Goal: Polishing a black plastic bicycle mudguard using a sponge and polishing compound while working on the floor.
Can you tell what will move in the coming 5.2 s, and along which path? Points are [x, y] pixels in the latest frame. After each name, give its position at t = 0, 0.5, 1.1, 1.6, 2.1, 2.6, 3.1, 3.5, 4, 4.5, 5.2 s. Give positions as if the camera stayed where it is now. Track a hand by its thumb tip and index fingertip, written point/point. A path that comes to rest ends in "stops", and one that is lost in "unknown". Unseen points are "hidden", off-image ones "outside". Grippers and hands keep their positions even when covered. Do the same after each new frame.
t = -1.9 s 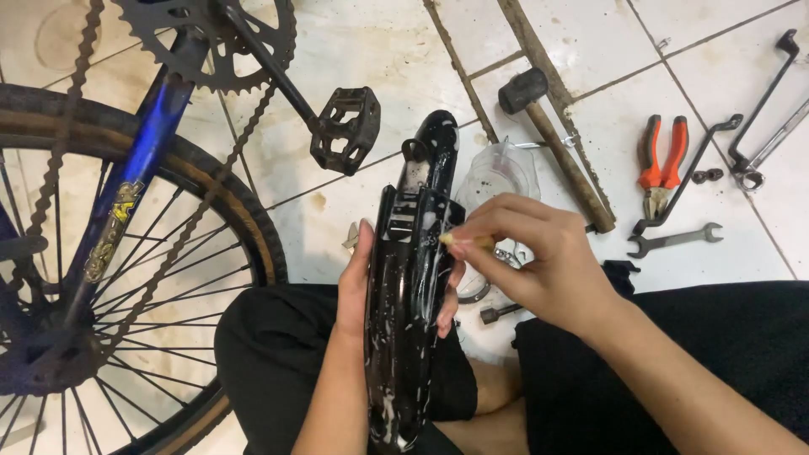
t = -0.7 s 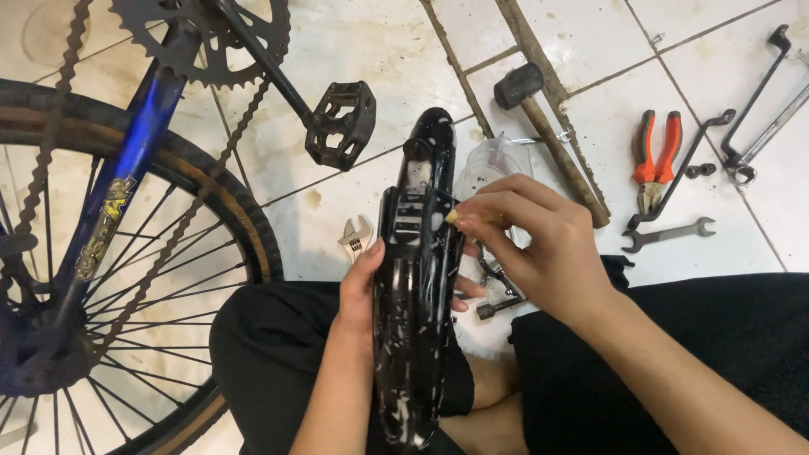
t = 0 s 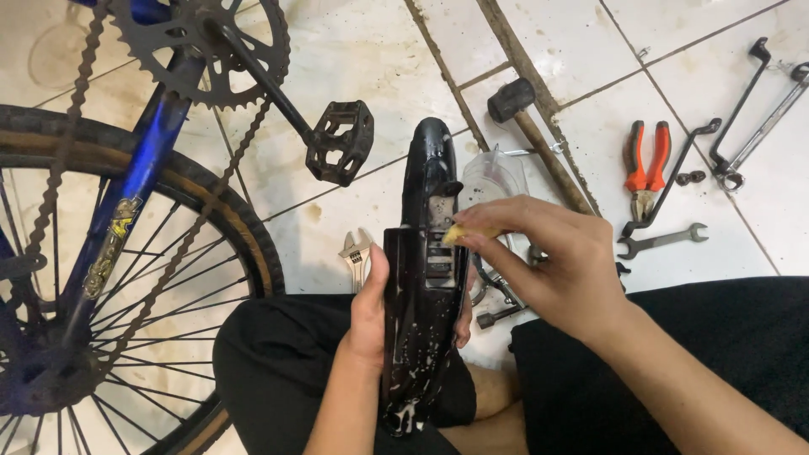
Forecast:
black plastic bicycle mudguard: [423, 276] [439, 279] [442, 281] [440, 281] [440, 279] [441, 282] [444, 282] [447, 288] [477, 301] [481, 298] [494, 312]
small yellow sponge: [455, 235] [452, 235] [466, 244] [464, 240] [476, 212] [461, 229] [469, 225] [465, 227] [479, 218] [499, 202] [551, 159]
left hand: [368, 243]/[462, 257] [398, 265]/[473, 266] [406, 263]/[474, 271] [404, 258]/[471, 262] [407, 255]/[470, 255] [363, 255]/[472, 267] [377, 248]/[477, 265] [414, 273]/[466, 273] [463, 330]/[469, 243] [465, 320]/[477, 247] [477, 332]/[499, 273]
right hand: [467, 246]/[468, 226] [473, 253]/[462, 244] [486, 257]/[477, 245] [480, 258]/[478, 251] [488, 229]/[488, 210] [482, 248]/[473, 236] [497, 240]/[479, 226] [494, 245]/[476, 231] [512, 226]/[490, 213] [521, 218]/[511, 208] [550, 172]/[558, 140]

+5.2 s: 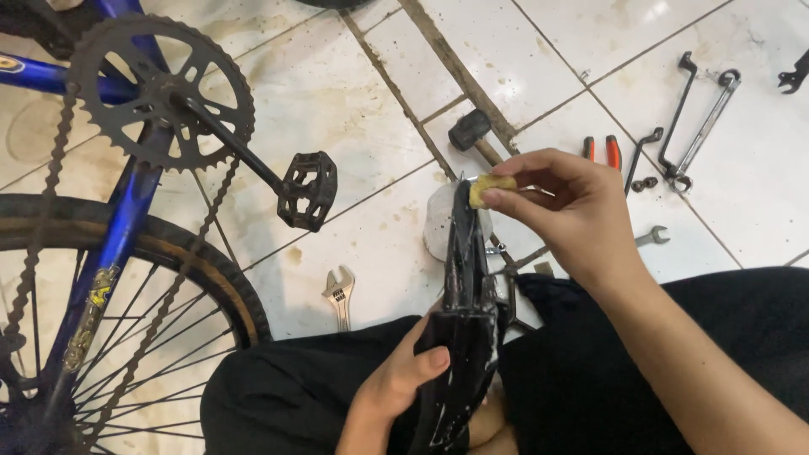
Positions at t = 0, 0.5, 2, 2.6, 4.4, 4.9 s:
black plastic bicycle mudguard: [463, 335] [402, 321] [390, 327] [426, 356] [383, 314] [391, 314]
small yellow sponge: [489, 191] [457, 214] [452, 246] [458, 264] hidden hidden
left hand: [444, 357]/[468, 296] [355, 283]/[463, 287] [344, 288]/[445, 314] [386, 376]/[407, 382] [375, 396]/[377, 356] unknown
right hand: [490, 202]/[494, 173] [463, 228]/[456, 212] [454, 267]/[447, 251] [477, 259]/[461, 247] [485, 237]/[486, 234] [481, 234]/[478, 236]

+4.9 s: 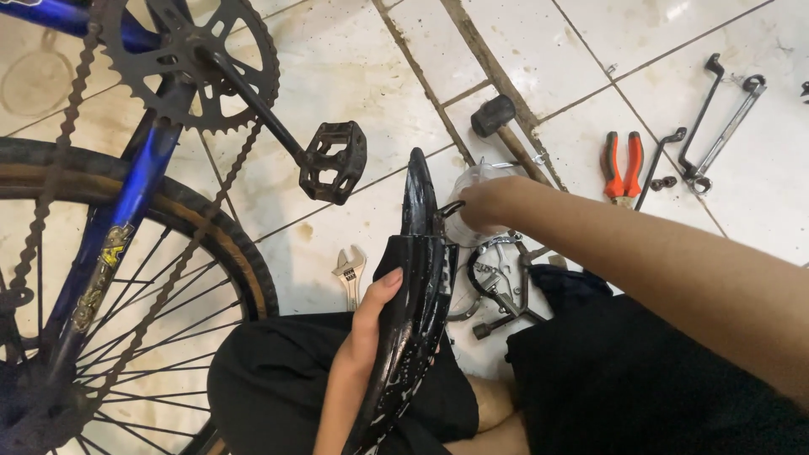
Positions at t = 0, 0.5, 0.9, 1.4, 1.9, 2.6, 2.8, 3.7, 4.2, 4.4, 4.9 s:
black plastic bicycle mudguard: [410, 293] [412, 295] [419, 297] [423, 295] [426, 296] [427, 297] [428, 298] [429, 298] [431, 298] [431, 299] [441, 298]
small yellow sponge: hidden hidden [487, 190] [488, 193] [493, 188] [496, 187] [497, 186] hidden hidden hidden [460, 222]
right hand: [500, 221]/[495, 223] [488, 213]/[491, 212] [495, 201]/[481, 181] [501, 193]/[488, 194] [501, 192]/[489, 188] [492, 191]/[482, 183] [491, 193]/[482, 184] [499, 198]/[484, 193] [499, 197]/[483, 192] [500, 197]/[486, 193] [470, 233]/[453, 221]

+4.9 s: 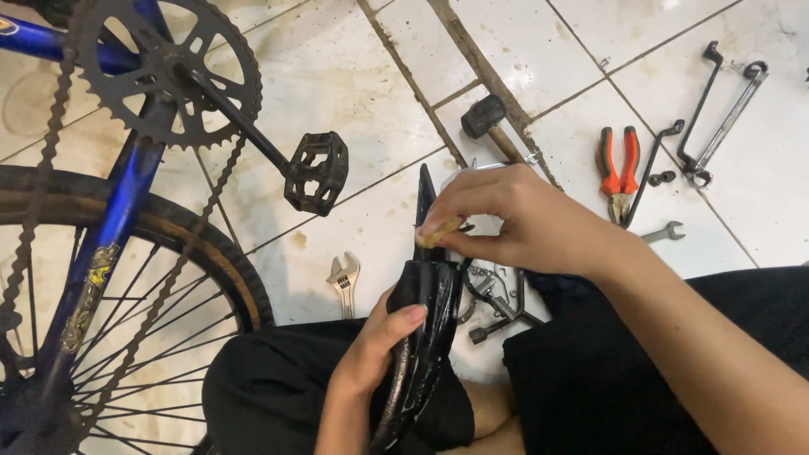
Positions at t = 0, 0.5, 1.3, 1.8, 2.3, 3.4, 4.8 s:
black plastic bicycle mudguard: [426, 308] [438, 319] [414, 319] [434, 321] [446, 324] [412, 315] [417, 312]
small yellow sponge: [437, 233] [436, 200] [445, 212] [450, 182] [465, 187] [551, 185] [562, 230]
left hand: [415, 313]/[440, 292] [425, 343]/[451, 310] [377, 332]/[441, 354] [411, 350]/[447, 328] [433, 354]/[451, 324] [399, 346]/[423, 304] [405, 342]/[421, 306]
right hand: [449, 243]/[430, 232] [450, 222]/[440, 214] [459, 207]/[448, 198] [460, 180]/[455, 163] [463, 191]/[446, 149] [550, 188]/[517, 135] [564, 229]/[543, 184]

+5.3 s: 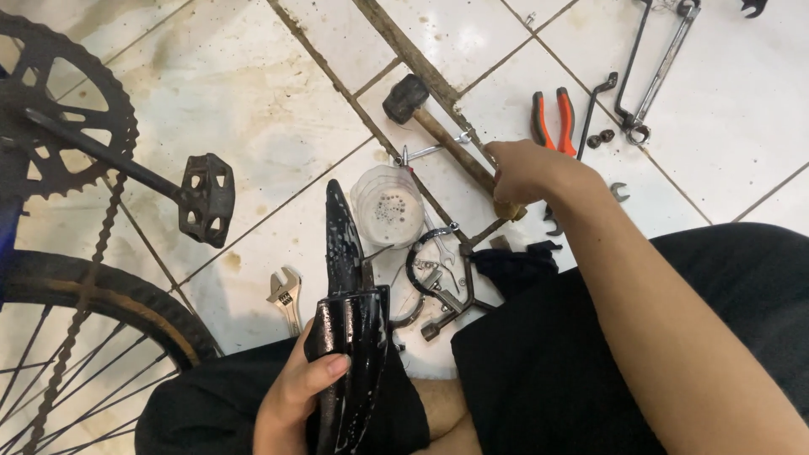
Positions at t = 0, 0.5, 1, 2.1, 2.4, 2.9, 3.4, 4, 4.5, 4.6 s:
black plastic bicycle mudguard: [353, 326] [359, 329] [366, 329] [364, 328] [360, 326] [361, 327] [360, 334] [363, 333] stops
small yellow sponge: [508, 209] [508, 217] [508, 201] [522, 234] [529, 227] [541, 209] [532, 209] [522, 239] [541, 175] [538, 193]
left hand: [336, 365]/[359, 323] [343, 366]/[367, 323] [351, 367]/[375, 325] [350, 365]/[372, 329] [345, 363]/[367, 325] [346, 364]/[366, 322] [347, 369]/[370, 334] [350, 369]/[371, 331] stops
right hand: [511, 213]/[490, 166] [510, 212]/[484, 162] [508, 196]/[486, 141] [527, 248]/[507, 209] [536, 238]/[511, 183] [546, 217]/[525, 156] [534, 213]/[505, 161] [522, 246]/[483, 180] [540, 175]/[498, 115] [543, 184]/[487, 134]

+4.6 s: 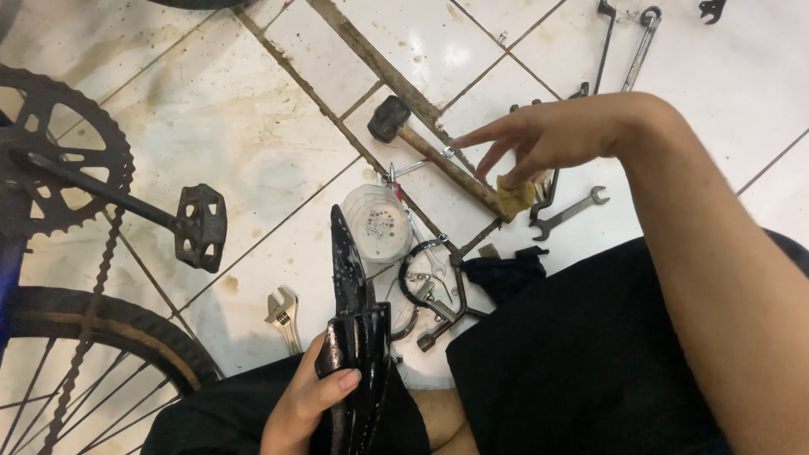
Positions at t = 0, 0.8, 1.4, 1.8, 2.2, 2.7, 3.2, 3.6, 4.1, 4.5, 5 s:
black plastic bicycle mudguard: [359, 341] [331, 334] [343, 328] [350, 320] [347, 314] stops
small yellow sponge: [513, 197] [527, 225] [529, 240] [529, 241] [530, 237] [532, 234] [545, 214] [546, 211] [542, 215] stops
left hand: [348, 378]/[367, 340] [322, 370]/[338, 329] [362, 300]/[324, 303] [348, 295]/[305, 282] [474, 280]/[453, 246] [486, 191]/[490, 192] [471, 193]/[471, 195] [468, 191]/[462, 185] [481, 191]/[463, 165] [477, 180]/[476, 177] [468, 183]/[465, 174]
right hand: [515, 189]/[462, 144] [522, 217]/[460, 163] [530, 229]/[464, 182] [528, 228]/[460, 181] [528, 228]/[461, 180] [528, 225]/[462, 180] [547, 207]/[485, 161] [557, 199]/[489, 163] [547, 209]/[483, 176] [540, 213]/[475, 181] [541, 211]/[484, 173]

